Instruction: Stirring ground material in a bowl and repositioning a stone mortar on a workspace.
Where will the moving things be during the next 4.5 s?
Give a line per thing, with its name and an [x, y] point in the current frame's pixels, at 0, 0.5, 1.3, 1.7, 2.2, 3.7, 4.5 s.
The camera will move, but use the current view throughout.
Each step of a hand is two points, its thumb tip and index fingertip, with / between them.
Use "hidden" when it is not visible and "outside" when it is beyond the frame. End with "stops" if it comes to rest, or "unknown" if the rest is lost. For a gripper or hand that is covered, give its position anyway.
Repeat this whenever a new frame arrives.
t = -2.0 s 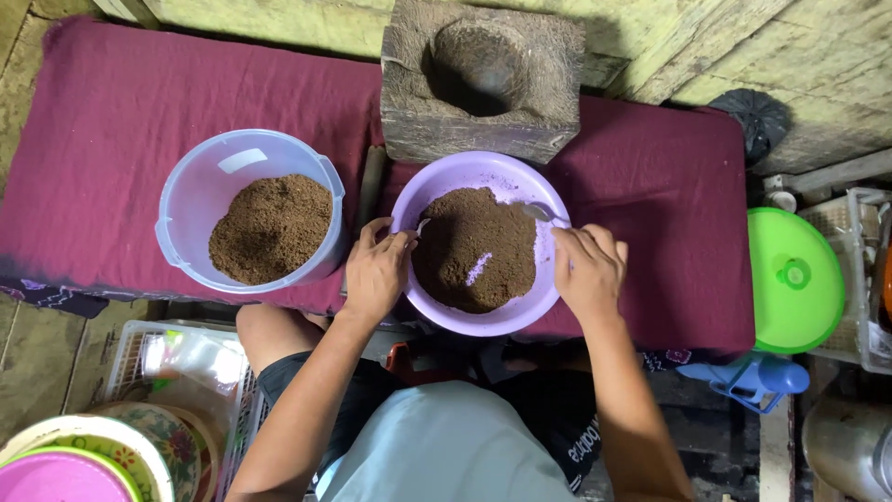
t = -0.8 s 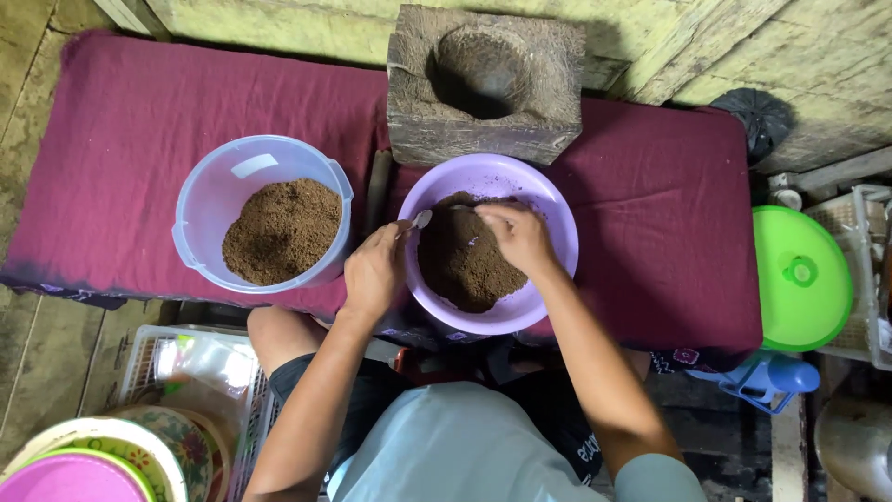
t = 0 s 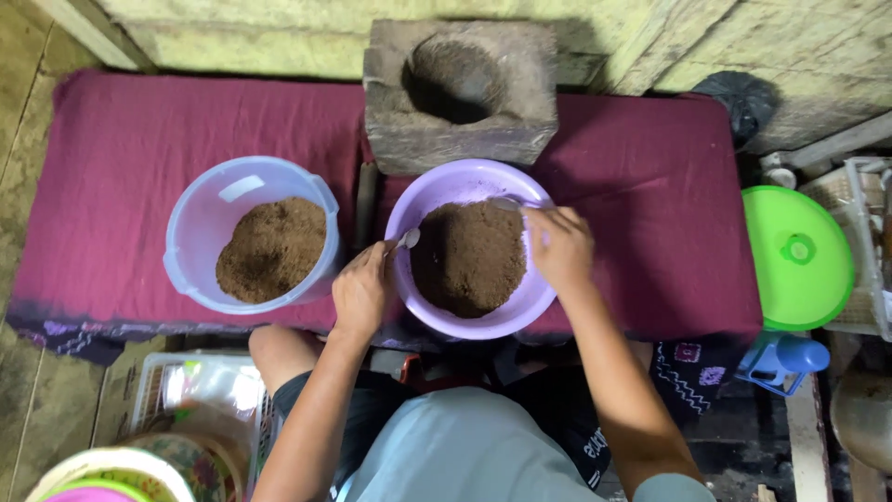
white plastic spoon: [399, 245] [403, 246] [408, 245] [440, 218] [471, 277] [423, 225] [420, 274]
metal spoon: [521, 208] [537, 261] [468, 268] [557, 226] [534, 215] [524, 199] [524, 236]
left hand: [386, 251]/[393, 247] [399, 250]/[400, 246] [402, 251]/[404, 249] [439, 218]/[439, 216] [467, 285]/[469, 290] [416, 233]/[419, 235] [414, 281]/[417, 279]
right hand: [532, 222]/[521, 215] [548, 270]/[539, 266] [478, 266]/[470, 273] [563, 243]/[554, 233] [539, 229]/[531, 223] [528, 208]/[519, 200] [532, 238]/[523, 235]

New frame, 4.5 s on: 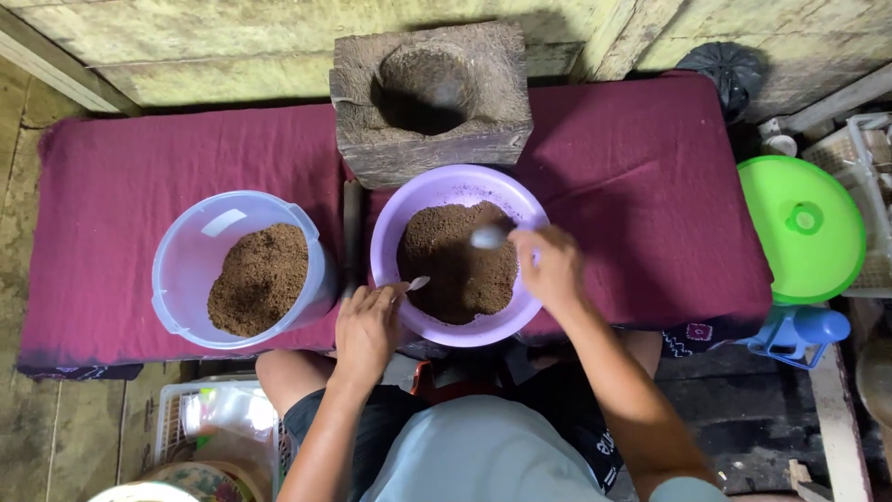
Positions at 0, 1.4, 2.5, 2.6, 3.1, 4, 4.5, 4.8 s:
white plastic spoon: [406, 289] [425, 240] [395, 264] [397, 264] [306, 255] [231, 272] stops
metal spoon: [509, 238] [518, 263] [501, 249] [506, 250] [508, 248] [456, 276] [438, 259] [473, 216]
left hand: [400, 296]/[404, 294] [425, 242]/[428, 240] [385, 267]/[390, 263] [387, 265]/[394, 264] [274, 280]/[271, 291] [375, 264]/[376, 249] [381, 227]/[384, 218] [376, 254]/[379, 250]
right hand: [517, 239]/[507, 237] [524, 278]/[515, 278] [511, 252]/[504, 245] [520, 247]/[518, 244] [533, 241]/[531, 237] [490, 280]/[469, 276] [462, 260]/[447, 258] [486, 236]/[481, 221]

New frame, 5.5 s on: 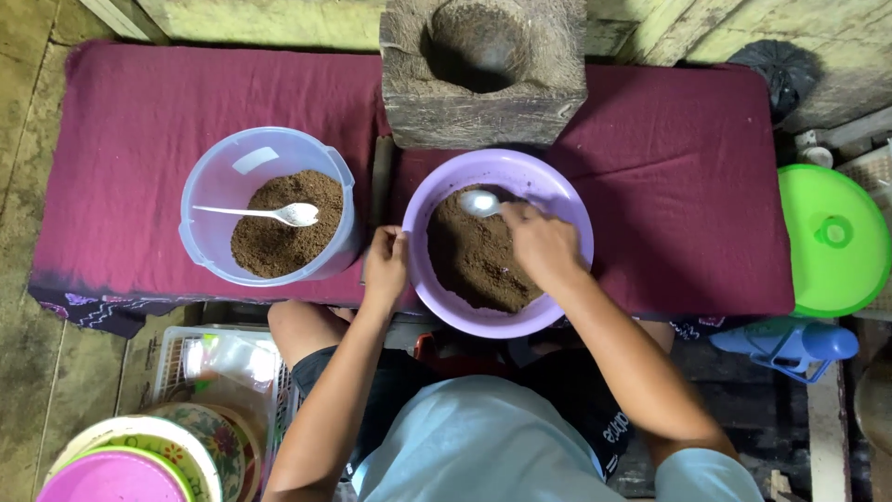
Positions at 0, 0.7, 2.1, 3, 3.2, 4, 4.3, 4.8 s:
metal spoon: [503, 208] [480, 217] [482, 254] [515, 221] [500, 231] [501, 202] [509, 210] [490, 221]
left hand: [399, 237]/[406, 235] [410, 220]/[404, 212] [403, 216]/[414, 216] [411, 222]/[412, 213] [411, 221]/[413, 211] [428, 196]/[430, 196] [419, 209]/[427, 204] [413, 220]/[415, 207]
right hand: [522, 228]/[500, 214] [502, 229]/[480, 219] [502, 265]/[478, 253] [527, 246]/[519, 247] [525, 248]/[500, 231] [519, 223]/[501, 207] [525, 228]/[504, 214] [509, 235]/[488, 225]

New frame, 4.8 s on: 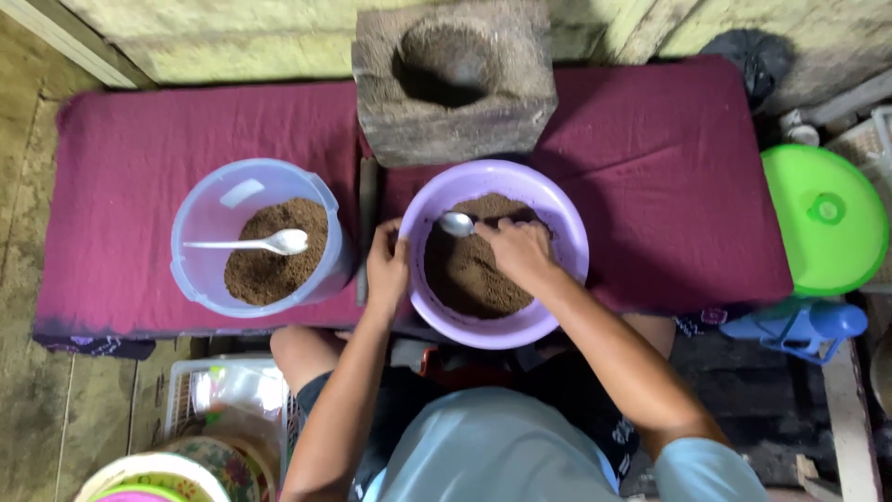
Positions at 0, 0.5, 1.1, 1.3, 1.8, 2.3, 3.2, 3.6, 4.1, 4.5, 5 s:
metal spoon: [478, 229] [462, 261] [472, 278] [471, 248] [488, 232] [484, 228] [539, 221] [501, 228] [541, 229] [517, 214] [532, 217]
left hand: [401, 234]/[402, 222] [408, 200]/[422, 205] [409, 199]/[421, 208] [405, 204]/[420, 210] [402, 270]/[406, 266] [409, 221]/[414, 223] [403, 224]/[410, 222] [398, 236]/[391, 228] [400, 244]/[404, 242] [401, 216]/[398, 209] [399, 233]/[401, 226]
right hand: [498, 240]/[477, 233] [488, 263]/[466, 263] [492, 274]/[472, 260] [493, 255]/[468, 247] [504, 254]/[483, 234] [500, 250]/[481, 231] [550, 247]/[538, 228] [515, 250]/[501, 235] [550, 258]/[542, 235] [529, 238]/[521, 219] [542, 241]/[533, 223]

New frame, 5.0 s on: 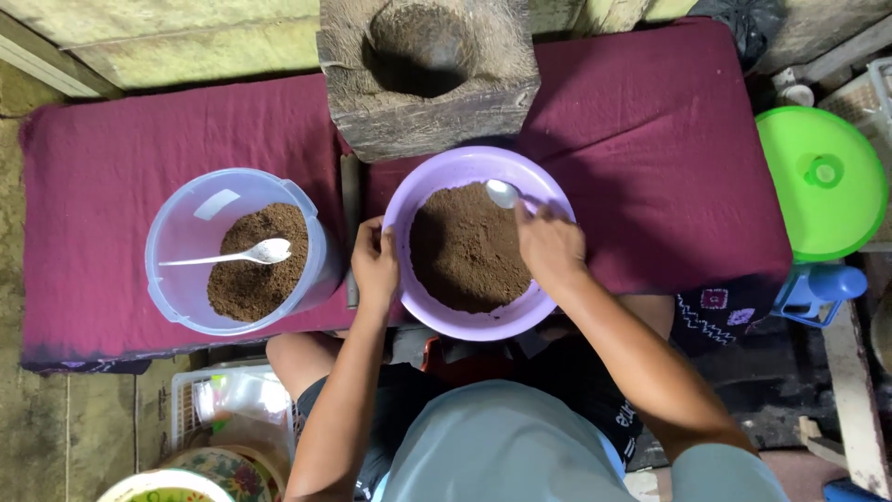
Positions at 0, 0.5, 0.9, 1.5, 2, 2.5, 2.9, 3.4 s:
metal spoon: [523, 204] [495, 210] [487, 202] [480, 205] [484, 205] [496, 197] [494, 203] [484, 199]
left hand: [386, 230]/[388, 223] [396, 216]/[403, 215] [396, 218]/[402, 218] [393, 224]/[401, 221] [395, 228]/[399, 223] [393, 218]/[399, 208] [396, 208]/[393, 195] [396, 207]/[405, 200]
right hand: [535, 229]/[524, 210] [515, 237]/[492, 213] [509, 225]/[485, 205] [509, 226]/[472, 204] [510, 226]/[480, 211] [518, 218]/[488, 198] [517, 220]/[490, 206] [512, 212]/[478, 198]

